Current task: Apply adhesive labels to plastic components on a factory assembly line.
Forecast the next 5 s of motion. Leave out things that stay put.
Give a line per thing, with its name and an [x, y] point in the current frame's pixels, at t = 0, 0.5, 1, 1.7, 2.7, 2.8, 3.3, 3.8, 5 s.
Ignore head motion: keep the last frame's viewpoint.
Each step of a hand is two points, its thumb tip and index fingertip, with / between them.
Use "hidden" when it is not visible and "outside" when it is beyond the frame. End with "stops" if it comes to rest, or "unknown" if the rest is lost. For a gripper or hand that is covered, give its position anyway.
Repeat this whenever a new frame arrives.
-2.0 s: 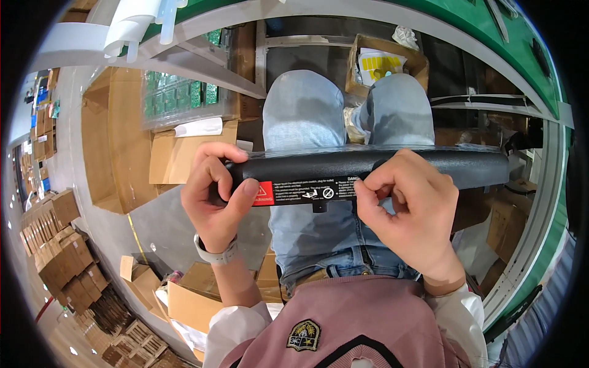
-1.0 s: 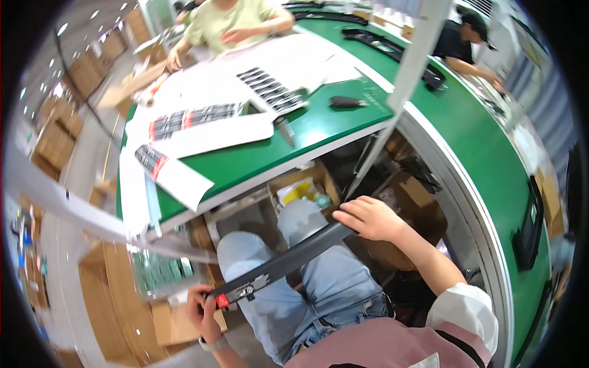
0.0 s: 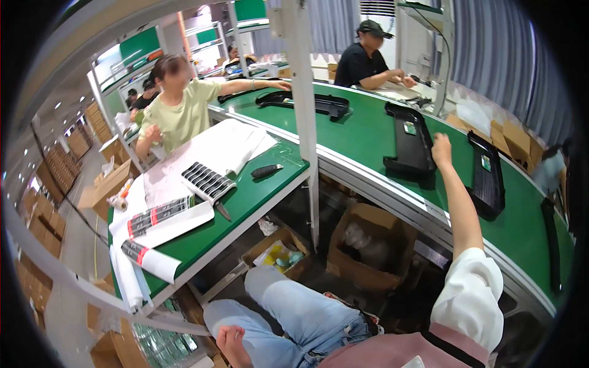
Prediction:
black plastic console panel: [487, 175] [480, 175] [471, 127] [279, 333] [265, 330] stops
white label backing sheet: [150, 260] [150, 260] [150, 260] [150, 260] [205, 307] [210, 313] [216, 314] [223, 342] [233, 349]
left hand: [228, 329]/[231, 333] [223, 327]/[227, 327] [231, 308]/[239, 306] outside [206, 314]/[193, 299] [201, 306]/[185, 291] [206, 305]/[200, 299] [204, 303]/[203, 300] [216, 304]/[217, 303]
right hand: [434, 144]/[433, 136] [497, 197]/[500, 195] [489, 193]/[489, 195] [222, 287]/[208, 276] [206, 283]/[194, 272] [209, 294]/[196, 284] [211, 296]/[202, 291] [217, 300]/[205, 292] [229, 302]/[224, 295]

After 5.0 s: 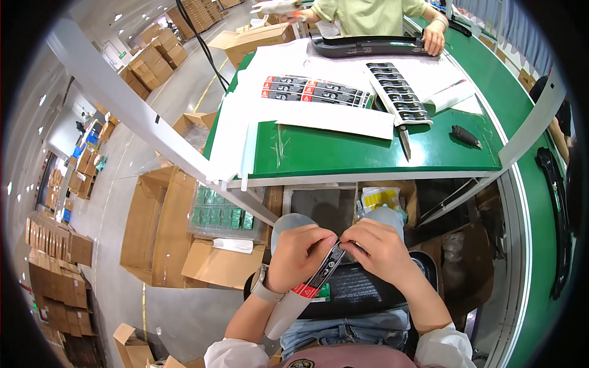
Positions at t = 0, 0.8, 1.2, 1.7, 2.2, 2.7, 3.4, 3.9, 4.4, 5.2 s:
black plastic console panel: [345, 288] [345, 288] [345, 288] [335, 289] [342, 291] [347, 273] [330, 266] [328, 274] stops
white label backing sheet: [303, 292] [305, 291] [307, 286] [266, 147] [276, 148] stops
black and red warning label: hidden hidden [322, 262] [375, 204] [395, 245] [390, 248] [299, 273] [297, 284] stops
left hand: [331, 239]/[332, 238] [329, 234]/[330, 233] [328, 226]/[329, 225] [242, 99]/[229, 87] [295, 279]/[290, 270] [277, 273]/[278, 266] [272, 282]/[271, 283] [272, 284]/[263, 290] [273, 287]/[261, 291] [271, 286]/[248, 286]
right hand: [346, 247]/[349, 239] [344, 247]/[340, 232] [350, 243]/[349, 233] [394, 253]/[400, 224] [416, 264]/[411, 254] [419, 278]/[421, 250] [330, 271]/[335, 270] [327, 277]/[332, 276] [327, 280]/[333, 279] [326, 280]/[333, 281]

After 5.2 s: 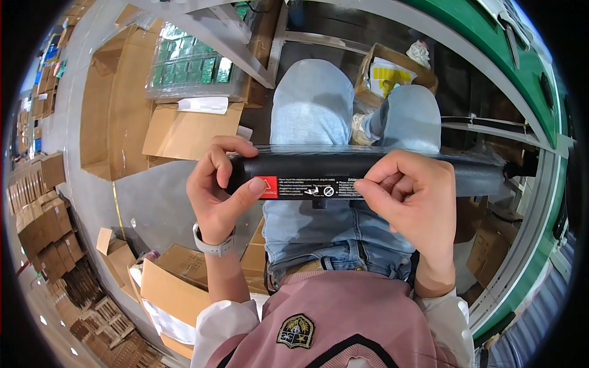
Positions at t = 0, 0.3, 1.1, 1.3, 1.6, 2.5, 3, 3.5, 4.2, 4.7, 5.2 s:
black plastic console panel: [368, 170] [372, 169] [387, 173] [394, 182] [539, 226] [554, 270] [554, 270] hidden hidden hidden hidden
black plastic console panel: hidden hidden [492, 339] [492, 339] [492, 339] [493, 315] [519, 341] hidden [358, 207] [371, 206] [371, 206]
white label backing sheet: outside outside outside outside outside outside outside outside outside [291, 68] [347, 116]
black and red warning label: hidden hidden hidden hidden hidden hidden hidden hidden hidden [312, 8] [385, 138]
black and red warning label: hidden hidden hidden hidden hidden hidden hidden hidden hidden [251, 15] [349, 108]
left hand: [264, 183]/[223, 182] [263, 182]/[223, 183] [236, 172]/[221, 175] [205, 144]/[210, 141] [216, 101]/[226, 107] [258, 126]/[260, 132] [381, 147]/[376, 138] [435, 346]/[453, 363] [266, 177]/[275, 160] [284, 49]/[287, 29] [337, 152]/[340, 93]
right hand: [364, 184]/[375, 188] [361, 181]/[375, 183] [466, 178]/[470, 161] [475, 213]/[486, 196] [504, 306]/[520, 306] [501, 308]/[502, 311] [516, 348]/[506, 349] unknown

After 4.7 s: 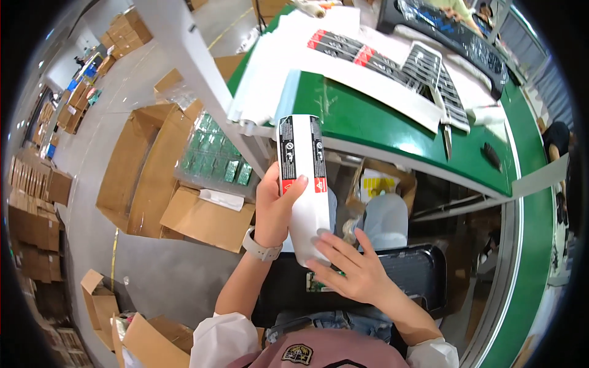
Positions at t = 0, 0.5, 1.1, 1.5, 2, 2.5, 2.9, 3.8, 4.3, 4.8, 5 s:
black plastic console panel: [354, 287] [354, 287] [354, 287] [354, 287] [354, 287] [347, 274] [342, 274] [351, 244] [346, 249] [354, 253] [353, 256]
white label backing sheet: [305, 189] [333, 217] [345, 250] [366, 240] [337, 263] [317, 88] [323, 99] stops
black and red warning label: [318, 155] [353, 227] [360, 254] [362, 253] [365, 252] [416, 188] [374, 216] [328, 254] [313, 258] stops
black and red warning label: [287, 155] [333, 212] hidden hidden hidden hidden hidden hidden hidden hidden hidden
left hand: [302, 178]/[304, 164] [327, 237]/[329, 204] [363, 248]/[372, 221] [355, 244]/[370, 227] [361, 214]/[365, 206] [316, 37]/[304, 25] [294, 261]/[294, 246] [291, 244]/[294, 230] [282, 253]/[276, 250] [283, 245]/[272, 247] [283, 249]/[271, 250]
right hand: [325, 275]/[315, 256] [370, 220]/[373, 199] [371, 241]/[378, 215] [373, 243]/[378, 224] [390, 241]/[400, 235] [414, 243]/[425, 218] [401, 247]/[394, 231] [369, 272]/[376, 259] [350, 255]/[353, 251] [345, 253]/[350, 253] [343, 255]/[349, 255]

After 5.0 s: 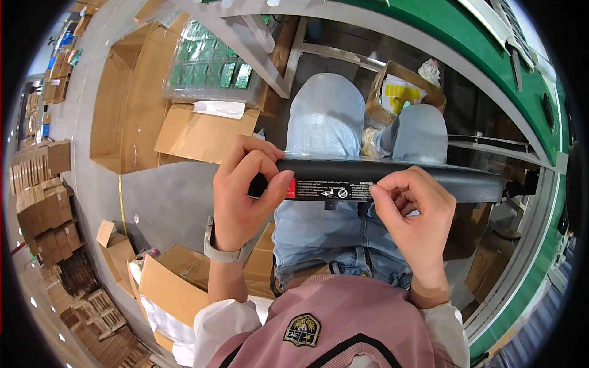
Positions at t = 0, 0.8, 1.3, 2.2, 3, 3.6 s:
black plastic console panel: [379, 180] [372, 183] [377, 183] [392, 155] [395, 187] [542, 282]
black and red warning label: [327, 190] [323, 199] [317, 198] [290, 168] [341, 191] hidden
left hand: [288, 175]/[270, 178] [287, 182]/[263, 193] [278, 179]/[247, 171] [251, 144]/[238, 153] [226, 138]/[230, 130] [357, 150]/[360, 155]
right hand: [377, 188]/[386, 191] [374, 196]/[382, 198] [368, 198]/[377, 200] [351, 197]/[337, 169] [488, 242]/[497, 230] [512, 311]/[508, 312]

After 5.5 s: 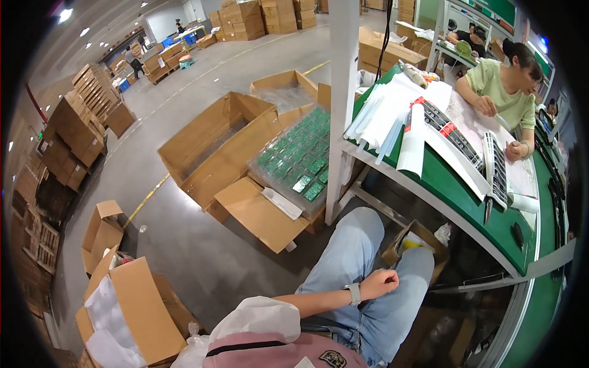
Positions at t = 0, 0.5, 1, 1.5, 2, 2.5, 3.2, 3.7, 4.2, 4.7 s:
black plastic console panel: hidden [442, 320] [365, 299] [357, 299] [366, 308] stops
white label backing sheet: [413, 138] [413, 138] [413, 138] [413, 138] [407, 187] [405, 227] [406, 230] [405, 262] [379, 262] [270, 218]
black and red warning label: hidden hidden hidden hidden [414, 158] [410, 218] [405, 227] [409, 252] [406, 242] [403, 235]
left hand: [397, 286]/[395, 286] [371, 237]/[391, 252] [308, 247]/[320, 242] [337, 235]/[338, 229] [400, 191]/[404, 192] [396, 239]/[404, 234] [399, 253]/[413, 245] [398, 258]/[405, 253] [375, 257]/[382, 251] [265, 219]/[266, 219]

